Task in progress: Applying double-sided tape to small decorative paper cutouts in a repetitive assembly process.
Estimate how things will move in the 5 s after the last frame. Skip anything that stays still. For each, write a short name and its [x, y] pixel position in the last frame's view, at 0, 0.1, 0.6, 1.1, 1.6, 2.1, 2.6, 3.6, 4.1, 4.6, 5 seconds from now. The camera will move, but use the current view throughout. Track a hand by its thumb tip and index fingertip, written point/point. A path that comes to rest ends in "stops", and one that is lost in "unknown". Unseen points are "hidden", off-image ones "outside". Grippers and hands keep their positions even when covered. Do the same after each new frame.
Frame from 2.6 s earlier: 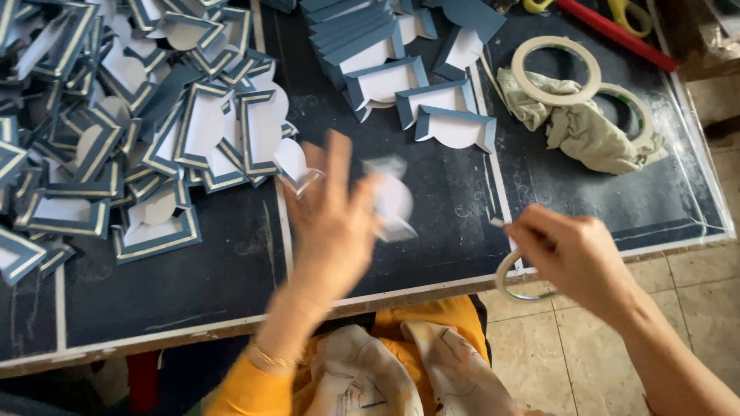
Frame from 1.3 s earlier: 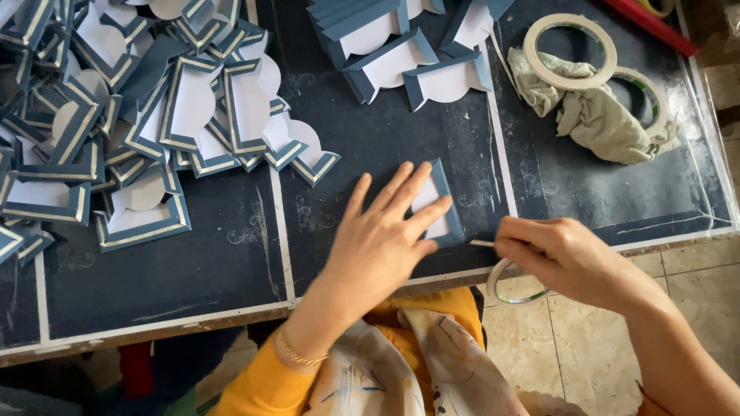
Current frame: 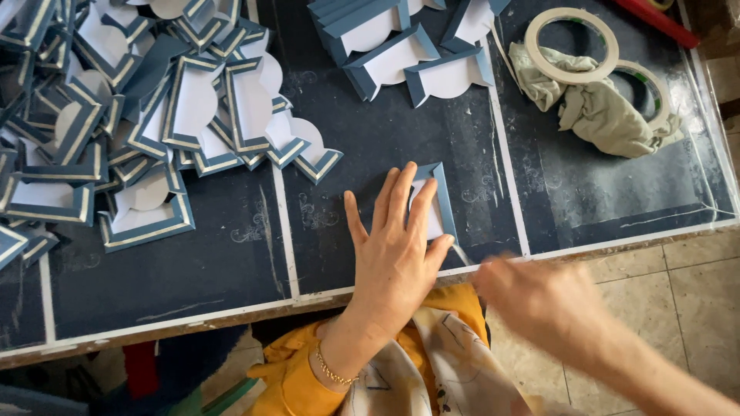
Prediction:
double-sided tape roll: hidden hidden [517, 283] [582, 264] [568, 267] [554, 270] [541, 273] [542, 268] [538, 268] [509, 276] [488, 280]
blue and white paper cutout: [430, 208] [440, 207] [477, 230] [484, 231] [467, 214] [451, 215] [454, 211] [380, 197] [259, 166] stops
blue and white paper cutout: [449, 76] [449, 76] [449, 76] [449, 76] [449, 76] [449, 76] [449, 76] [449, 76] [458, 73] [427, 197] [424, 214]
left hand: [446, 240]/[432, 184] [441, 241]/[454, 192] [453, 258]/[460, 237] [445, 254]/[458, 240] [433, 228]/[449, 201] [448, 241]/[439, 178] [472, 250]/[449, 183] [375, 214]/[400, 171] [445, 65]/[451, 56] [435, 230]/[431, 178] [404, 237]/[442, 212]
right hand: [502, 279]/[501, 291] [489, 284]/[496, 309] [482, 248]/[498, 254] [535, 234]/[564, 242] [481, 257]/[494, 261] [503, 279]/[516, 276] [493, 234]/[518, 242] [519, 226]/[537, 243] [508, 220]/[520, 233] [482, 238]/[492, 248] [447, 250]/[466, 259]

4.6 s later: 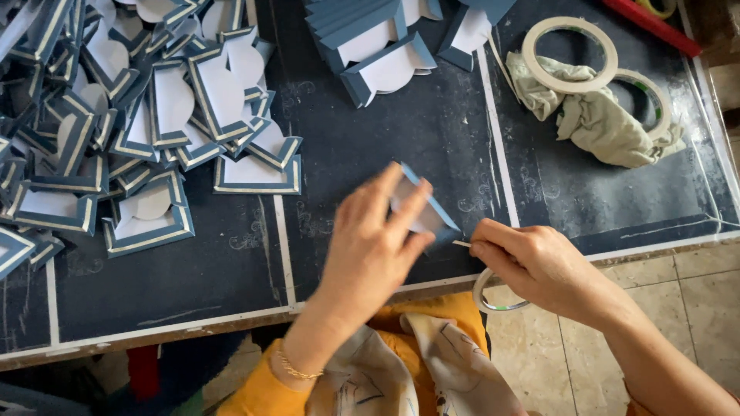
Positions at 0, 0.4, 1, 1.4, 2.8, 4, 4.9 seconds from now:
double-sided tape roll: [505, 285] [483, 289] [527, 294] hidden hidden [518, 281] [542, 257]
blue and white paper cutout: [422, 206] [421, 222] [422, 219] [447, 220] [447, 226] [441, 213] [350, 174]
blue and white paper cutout: [364, 40] [364, 40] [364, 40] [364, 40] [364, 40] [364, 40] [353, 73]
stack of blue paper cutouts: [345, 13] [345, 13] [345, 13] [345, 13] [345, 13] [345, 13] [419, 39]
left hand: [430, 238]/[426, 187] [400, 246]/[438, 220] [436, 253]/[437, 250] [438, 253]/[447, 214] [418, 243]/[432, 217] [442, 237]/[453, 188] unknown
right hand: [478, 248]/[489, 258] [443, 259]/[462, 268] [482, 254]/[516, 264] [496, 298]/[492, 310] [469, 275]/[472, 272] [471, 243]/[493, 244] [518, 192]/[533, 212]

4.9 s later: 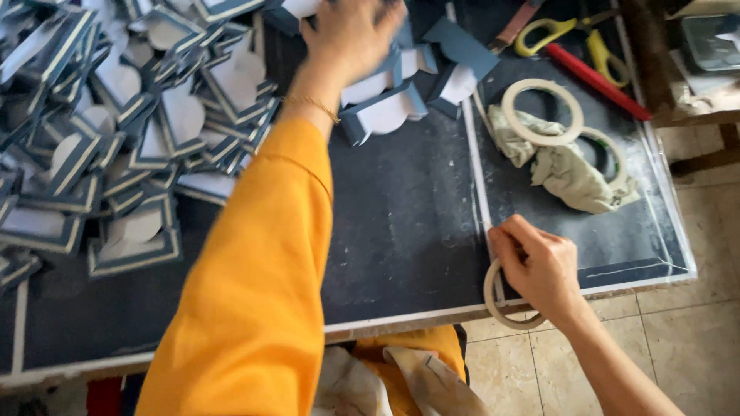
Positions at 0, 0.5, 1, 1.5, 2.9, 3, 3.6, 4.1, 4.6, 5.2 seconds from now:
double-sided tape roll: [518, 291] [520, 292] [507, 296] [434, 213] [489, 321] [487, 323] [475, 326] [479, 326] [483, 326] [532, 312]
blue and white paper cutout: [344, 211] [290, 188] stops
blue and white paper cutout: [384, 114] [384, 114] [384, 222] [379, 254] [392, 244] [392, 245] [441, 280] [445, 280] [441, 280] [446, 277]
blue and white paper cutout: [350, 115] [343, 128] stops
stack of blue paper cutouts: [407, 93] [446, 109] stops
right hand: [496, 229]/[510, 248] [498, 231]/[508, 249] [484, 240]/[497, 258] [401, 157]/[397, 160] [447, 278]/[469, 289] [447, 278]/[469, 290] [443, 302]/[461, 306] [436, 336]/[447, 345] [450, 289]/[468, 296] [487, 280]/[512, 293]

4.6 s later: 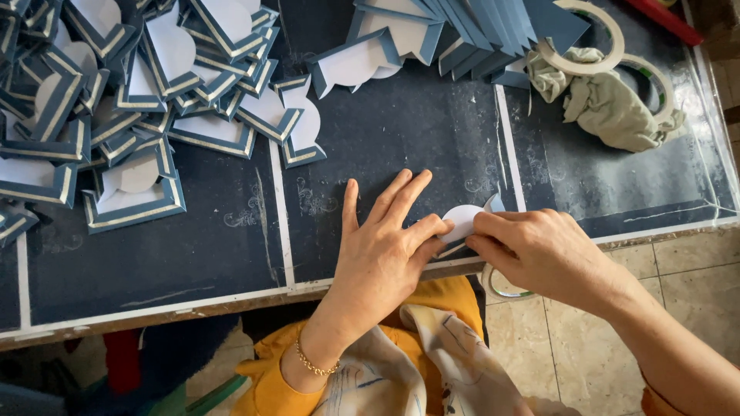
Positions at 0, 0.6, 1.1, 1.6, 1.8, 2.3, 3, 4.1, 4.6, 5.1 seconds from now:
double-sided tape roll: [512, 275] [566, 259] [551, 264] [536, 269] [530, 271] [528, 269] [524, 258] [512, 266] [500, 263] [512, 264]
blue and white paper cutout: [467, 225] [472, 223] [445, 202] [430, 206] [429, 204] [429, 203] [355, 161] [284, 140] stops
blue and white paper cutout: [354, 62] [354, 62] [354, 62] [354, 62] [354, 62] [354, 62] [354, 62] [413, 194] stops
left hand: [442, 242]/[444, 232] [440, 250]/[447, 232] [412, 242]/[437, 205] [431, 235]/[420, 179] [425, 230]/[426, 184] [429, 239]/[433, 188] [375, 197]/[388, 160] [421, 232]/[429, 177] [404, 223]/[430, 198] [423, 234]/[434, 215]
right hand: [475, 237]/[495, 244] [515, 228]/[543, 240] [477, 250]/[490, 248] [480, 269]/[501, 269] [480, 233]/[504, 245] [478, 228]/[503, 238] [509, 222]/[517, 239] [479, 229]/[497, 245] [445, 235]/[470, 242] [449, 227]/[479, 231]

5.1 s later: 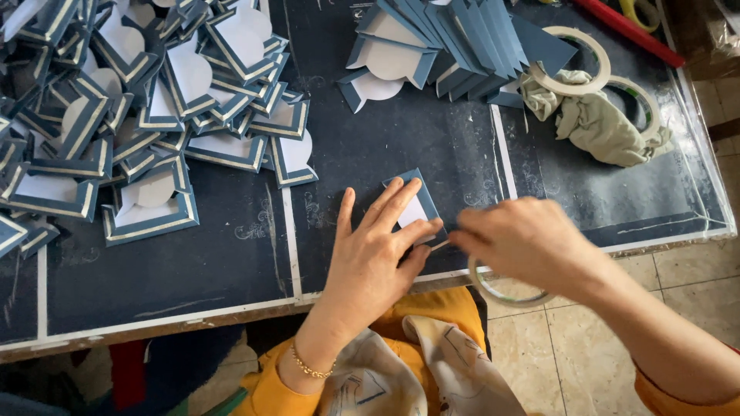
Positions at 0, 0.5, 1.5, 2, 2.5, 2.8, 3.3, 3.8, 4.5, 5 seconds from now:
double-sided tape roll: [512, 274] [526, 272] [555, 269] [582, 257] [540, 292] [536, 293] [530, 296] [538, 289] [526, 270] [527, 260]
blue and white paper cutout: [416, 210] [462, 211] [473, 229] [475, 226] [467, 227] [454, 221] [453, 220] [455, 217] [461, 216] [312, 128]
left hand: [426, 245]/[437, 227] [438, 243]/[427, 200] [445, 253]/[448, 227] [437, 257]/[487, 238] [464, 268]/[477, 235] [440, 246]/[441, 212] [443, 254]/[447, 211] [450, 256]/[448, 219] [463, 249]/[463, 222] [405, 113]/[396, 76]
right hand: [451, 239]/[480, 242] [482, 278]/[487, 289] [501, 237]/[514, 237] [520, 224]/[550, 227] [507, 248]/[513, 245] [476, 287]/[453, 285] [495, 260]/[519, 275] [497, 249]/[527, 261] [507, 261]/[524, 273] [495, 209]/[508, 219]

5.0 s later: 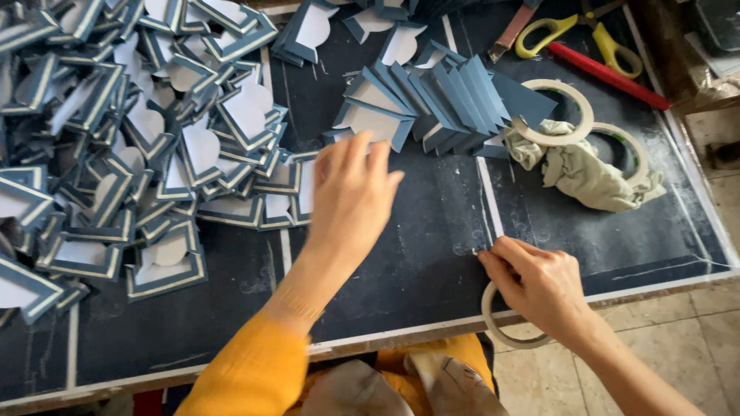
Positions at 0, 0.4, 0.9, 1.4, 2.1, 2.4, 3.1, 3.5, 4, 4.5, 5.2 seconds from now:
double-sided tape roll: [518, 312] [520, 316] [510, 324] [480, 315] [503, 311] [502, 335] [504, 338] [559, 329] hidden hidden [520, 335]
blue and white paper cutout: [373, 122] [398, 166] [411, 243] [410, 246] [413, 240] [412, 242] [461, 279] [464, 280] [459, 280] [430, 266] [433, 266]
left hand: [392, 175]/[380, 145] [401, 202]/[408, 197] [414, 279]/[421, 230] [399, 266]/[422, 238] [425, 271]/[418, 261] [428, 271]/[414, 229] [433, 299]/[439, 285] [432, 296]/[440, 283] [466, 305]/[475, 288] [425, 290]/[424, 248] [433, 298]/[427, 249]
right hand: [484, 260]/[498, 270] [487, 259]/[501, 273] [485, 281]/[495, 293] [430, 277]/[452, 287] [454, 269]/[481, 280] [471, 286]/[486, 296] [463, 298]/[485, 307] [515, 289]/[546, 306] [493, 306]/[510, 310] [475, 319]/[482, 335] [473, 287]/[501, 299]

